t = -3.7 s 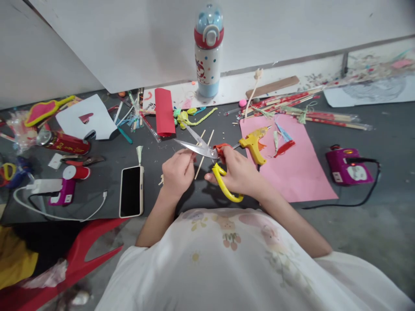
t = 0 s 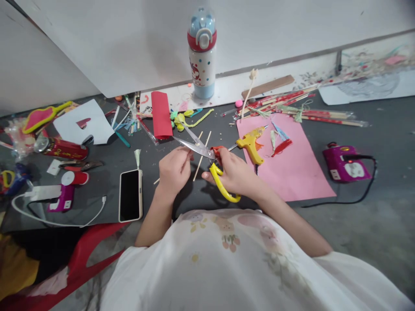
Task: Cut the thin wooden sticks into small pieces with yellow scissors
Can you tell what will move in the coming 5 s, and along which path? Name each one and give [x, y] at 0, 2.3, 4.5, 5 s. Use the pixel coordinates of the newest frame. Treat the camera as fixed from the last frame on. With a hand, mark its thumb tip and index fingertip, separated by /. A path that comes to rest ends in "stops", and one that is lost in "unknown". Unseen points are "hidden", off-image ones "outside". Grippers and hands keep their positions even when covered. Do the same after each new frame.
yellow-handled scissors: [213, 161] [220, 173] [209, 153] [209, 155]
long thin wooden stick: [158, 180] [164, 165] hidden hidden
left hand: [189, 155]/[193, 158] [216, 159]/[219, 156] [248, 174]/[246, 172] [251, 173]/[245, 175]
right hand: [204, 174]/[213, 158] [209, 162]/[214, 165] unknown

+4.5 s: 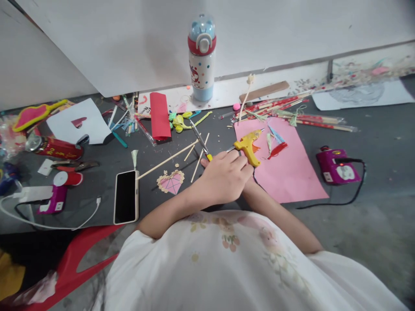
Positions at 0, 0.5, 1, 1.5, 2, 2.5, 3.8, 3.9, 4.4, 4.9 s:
long thin wooden stick: hidden hidden [167, 157] [168, 157] [166, 158] [154, 178] [154, 185] [154, 185] [154, 187] [187, 156]
left hand: [246, 176]/[243, 174] [249, 175]/[242, 177] [218, 164]/[213, 174] [216, 167]/[208, 184] [212, 163]/[203, 179] [185, 152]/[186, 150] [187, 158]/[189, 160] [188, 157]/[189, 161] [188, 156]/[190, 162] [190, 155]/[191, 166]

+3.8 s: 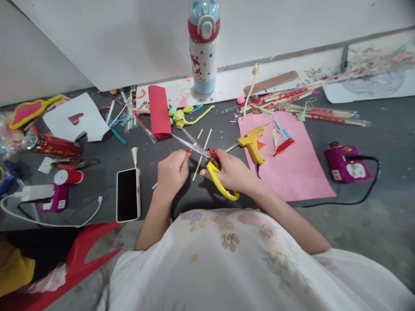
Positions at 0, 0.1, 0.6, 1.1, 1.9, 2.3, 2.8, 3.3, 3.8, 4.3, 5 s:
yellow-handled scissors: [209, 161] [209, 161] [210, 159] [210, 161] [217, 154] [225, 146] [222, 151] [219, 155] [217, 159] [211, 161] [202, 168]
long thin wooden stick: [155, 186] [155, 186] [154, 188] [189, 155] [193, 148] [152, 180] [151, 166] [158, 168] [191, 145] [186, 149] hidden
left hand: [189, 156]/[190, 159] [189, 156]/[190, 159] [190, 154]/[192, 161] [192, 154]/[192, 165] [195, 148]/[195, 158] [188, 149]/[187, 152] [189, 146]/[186, 150] [195, 141]/[192, 143] [193, 144]/[195, 141] [190, 150]/[193, 150] [177, 159]/[182, 161]
right hand: [201, 172]/[209, 159] [201, 171]/[211, 161] [202, 170]/[212, 161] [202, 172]/[212, 161] [209, 160]/[221, 168] [222, 145]/[224, 162] unknown

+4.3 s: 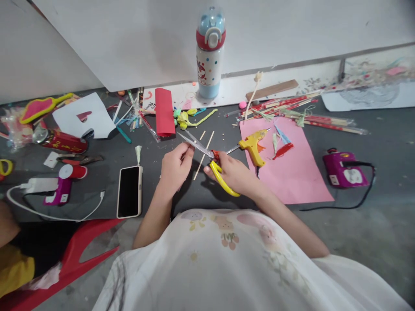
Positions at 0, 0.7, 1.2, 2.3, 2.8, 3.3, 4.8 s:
yellow-handled scissors: [213, 161] [204, 167] [197, 172] [196, 170] [195, 167] [193, 167] [196, 156]
long thin wooden stick: [189, 148] hidden hidden hidden [138, 189] [133, 182] hidden
left hand: [193, 149]/[196, 149] [181, 157]/[185, 159] [173, 163]/[179, 164] [176, 157]/[180, 161] [177, 154]/[179, 159] [171, 154]/[175, 150] [240, 163]/[235, 166]
right hand: [205, 169]/[214, 162] [196, 175]/[206, 169] [189, 180]/[200, 174] stops

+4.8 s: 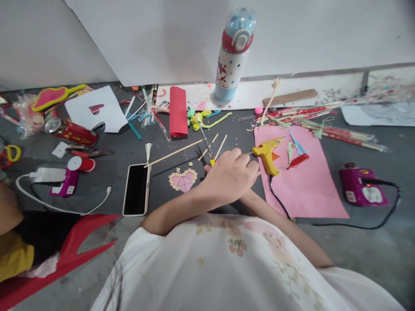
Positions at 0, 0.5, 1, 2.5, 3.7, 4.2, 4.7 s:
yellow-handled scissors: [211, 159] [210, 162] [213, 171] [222, 168] [220, 157] [218, 160] [224, 182]
long thin wooden stick: hidden hidden [167, 177] [163, 188] hidden hidden [174, 158]
left hand: [259, 172]/[252, 173] [251, 172]/[246, 177] [211, 159]/[216, 159] [194, 158]/[200, 158] [267, 173]/[260, 174] [250, 158]/[253, 165] [224, 169]/[231, 170]

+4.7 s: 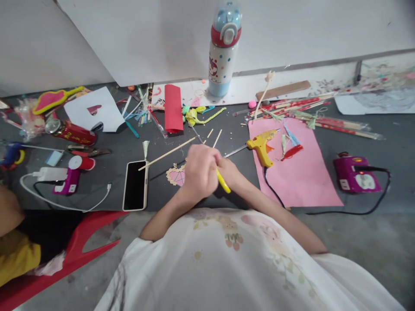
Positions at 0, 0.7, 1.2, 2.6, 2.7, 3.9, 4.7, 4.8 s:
yellow-handled scissors: [219, 175] [214, 158] [214, 158] [215, 157] stops
long thin wooden stick: [169, 153] [159, 175] [158, 176] [164, 176] [164, 176] [166, 176] hidden hidden
left hand: [214, 159]/[221, 160] [188, 151]/[194, 145] [188, 152]/[195, 152] [196, 152]/[198, 156] [197, 151]/[199, 158] [199, 148]/[201, 145] [198, 150]/[200, 154] [197, 150]/[200, 156]
right hand: [204, 162]/[209, 165] [206, 167]/[215, 157] [206, 165]/[214, 159] [207, 164]/[217, 159] [208, 164]/[218, 158] stops

